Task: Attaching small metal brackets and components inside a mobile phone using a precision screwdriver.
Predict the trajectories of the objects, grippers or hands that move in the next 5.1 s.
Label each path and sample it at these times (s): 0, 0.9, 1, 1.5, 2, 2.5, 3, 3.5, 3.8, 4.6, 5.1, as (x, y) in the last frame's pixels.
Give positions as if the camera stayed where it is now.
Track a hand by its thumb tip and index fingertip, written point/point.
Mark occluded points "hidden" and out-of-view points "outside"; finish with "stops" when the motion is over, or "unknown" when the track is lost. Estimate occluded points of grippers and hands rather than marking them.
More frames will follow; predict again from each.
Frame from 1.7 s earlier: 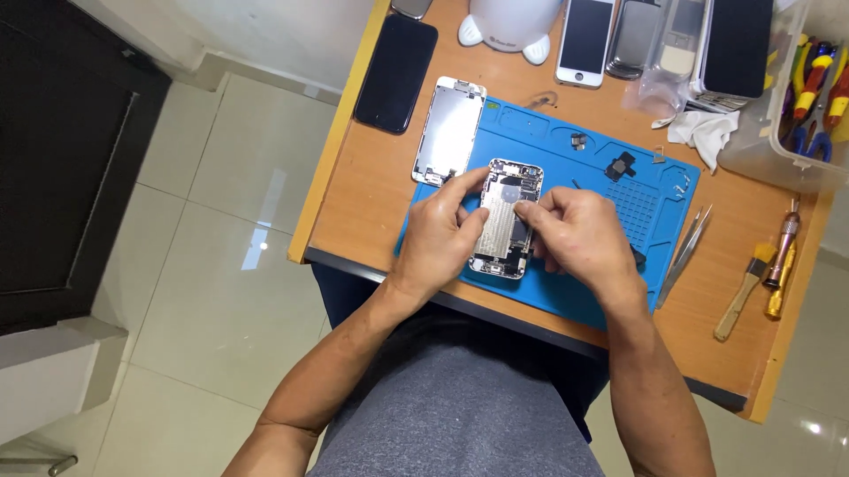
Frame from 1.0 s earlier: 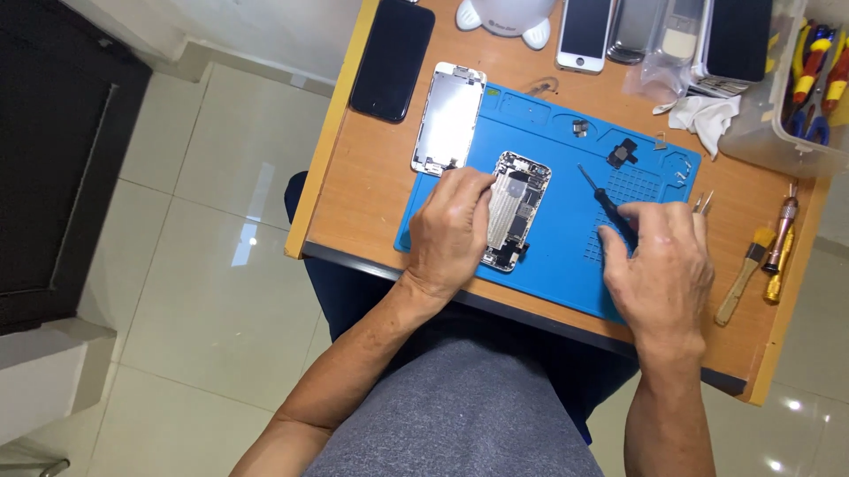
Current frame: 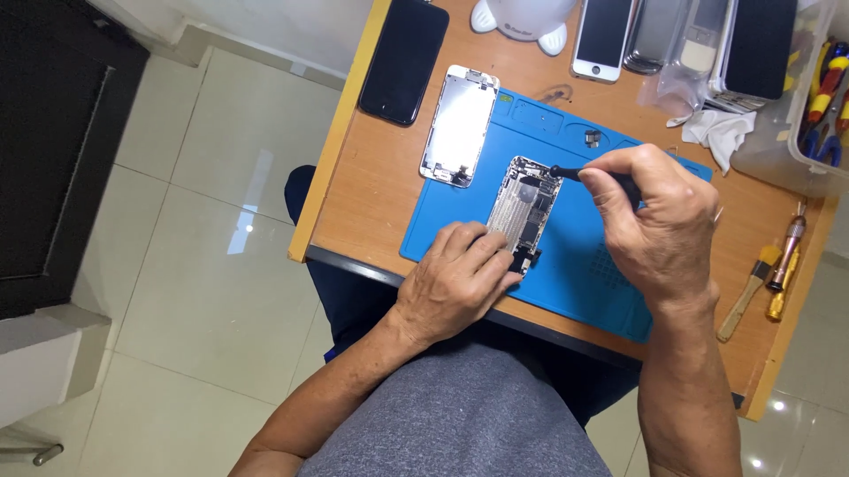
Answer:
black precision screwdriver: (592, 178) (578, 169) (574, 168) (540, 158) (545, 153) (557, 149) (561, 151) (562, 155) (564, 155) (560, 155) (550, 151)
right hand: (588, 166)/(590, 173) (569, 163)/(583, 170) (565, 160)/(583, 167) (538, 146)/(562, 146) (550, 148)/(545, 125) (562, 159)/(545, 118) (547, 159)/(548, 120) (563, 152)/(551, 121) (570, 156)/(553, 120) (560, 155)/(551, 121) (559, 140)/(534, 104)

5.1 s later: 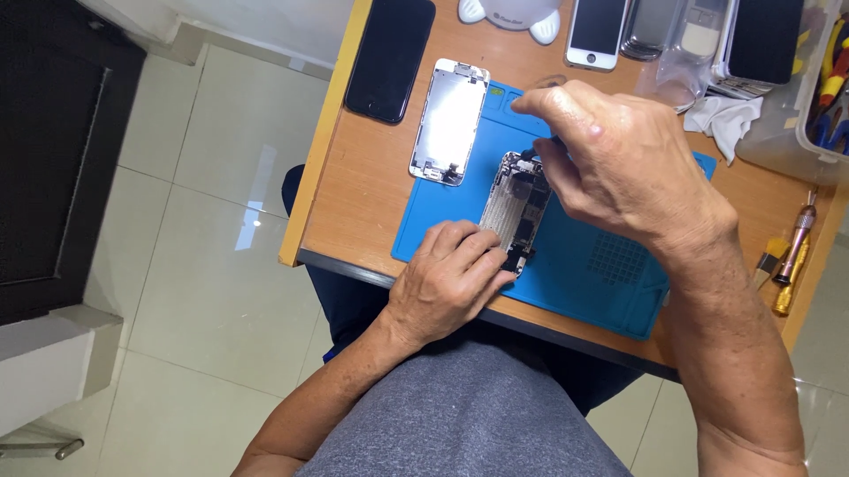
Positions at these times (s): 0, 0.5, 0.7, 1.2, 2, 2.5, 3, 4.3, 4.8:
black precision screwdriver: (540, 151) (560, 146) (560, 149) (558, 151) (557, 151) (562, 148) (610, 111) (632, 112) (616, 119)
left hand: (517, 273)/(499, 255) (516, 272)/(500, 256) (517, 273)/(500, 255) (516, 272)/(500, 254) (519, 273)/(500, 254) (518, 272)/(500, 254) (500, 150)/(497, 140) (515, 119)/(524, 107) (513, 107)/(515, 100)
right hand: (552, 137)/(525, 100) (573, 144)/(548, 95) (570, 146)/(549, 102) (564, 150)/(546, 104) (563, 151)/(543, 109) (574, 147)/(555, 101) (623, 104)/(621, 81) (644, 107)/(645, 88) (624, 115)/(626, 92)

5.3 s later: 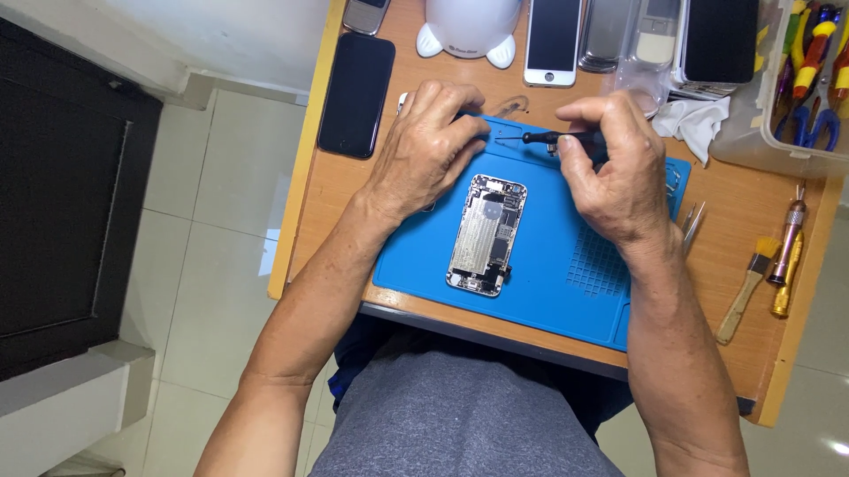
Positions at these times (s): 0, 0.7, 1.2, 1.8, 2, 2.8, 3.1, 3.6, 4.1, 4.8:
black precision screwdriver: (560, 138) (560, 136) (578, 133) (575, 135) (580, 133) (582, 136) (578, 137) (581, 137) (574, 142) (568, 147)
left hand: (488, 140)/(480, 131) (486, 130)/(480, 127) (498, 135)/(487, 131) (493, 131)/(482, 129) (495, 131)/(495, 133) (490, 131)/(501, 144) (492, 134)/(497, 144) (486, 127)/(491, 144) stops
right hand: (567, 138)/(564, 113) (567, 137)/(563, 114) (593, 129)/(587, 108) (587, 131)/(582, 108) (594, 132)/(589, 108) (596, 127)/(596, 107) (594, 132)/(593, 108) (603, 130)/(596, 126) (592, 136)/(587, 134) (579, 146)/(579, 143)

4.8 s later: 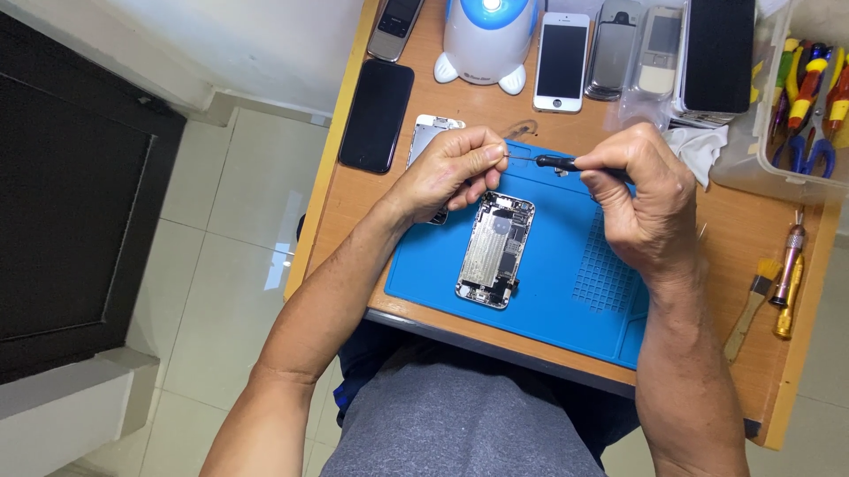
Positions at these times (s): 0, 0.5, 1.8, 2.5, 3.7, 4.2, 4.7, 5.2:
black precision screwdriver: (574, 164) (576, 161) (576, 163) (578, 159) (536, 204) (532, 202) (530, 202) (539, 194)
left hand: (502, 149)/(503, 166) (499, 145)/(507, 164) (500, 145)/(504, 166) (498, 143)/(504, 165) (496, 140)/(498, 147) stops
right hand: (584, 164)/(585, 161) (588, 159)/(589, 156) (588, 162)/(589, 158) (594, 152)/(591, 152) (544, 196)/(546, 202) (541, 195)/(540, 201) (537, 195)/(538, 201) (548, 187)/(551, 193)

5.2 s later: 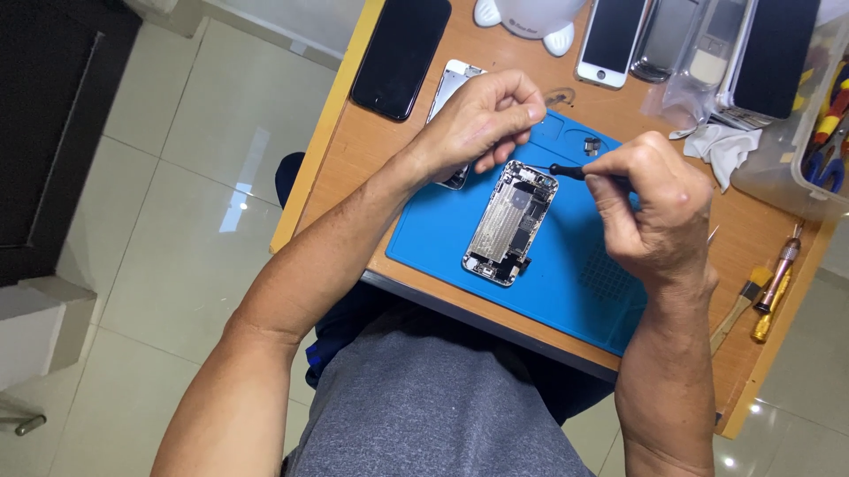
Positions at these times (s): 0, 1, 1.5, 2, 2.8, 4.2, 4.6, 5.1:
black precision screwdriver: (578, 172) (618, 158) (631, 152) (603, 148) (602, 144) (608, 139) (604, 166) (570, 177)
left hand: (542, 110)/(539, 118) (552, 124)/(539, 144) (542, 107)/(535, 122) (531, 93)/(531, 110) (532, 95)/(534, 111) (529, 87)/(536, 108) (529, 97)/(525, 106) (523, 118)/(519, 124)
right hand: (591, 166)/(592, 173) (631, 156)/(632, 160) (644, 154)/(647, 154) (610, 156)/(605, 153) (612, 154)/(606, 150) (618, 144)/(614, 143) (618, 163)/(613, 167) (579, 172)/(577, 177)

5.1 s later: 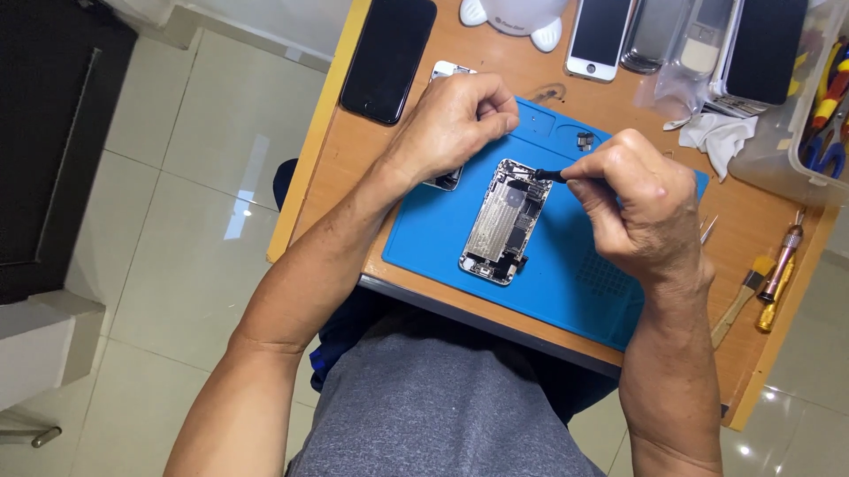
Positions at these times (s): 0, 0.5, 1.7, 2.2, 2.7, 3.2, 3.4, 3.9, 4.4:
black precision screwdriver: (562, 176) (556, 176) (535, 169) (534, 168) (530, 168) (531, 167) (534, 164) (529, 159) (569, 166)
left hand: (514, 119)/(510, 125) (515, 120)/(512, 125) (516, 118)/(511, 123) (516, 116)/(511, 121) (514, 116)/(509, 120) (513, 114)/(508, 118) (513, 113)/(509, 117) (514, 113)/(509, 118) (530, 132)/(528, 147)
right hand: (572, 172)/(570, 176) (567, 172)/(565, 177) (543, 162)/(567, 163) (541, 163)/(564, 158) (537, 161)/(575, 164) (538, 159)/(570, 162) (540, 168)/(555, 154) (539, 149)/(558, 139) (564, 166)/(578, 160)

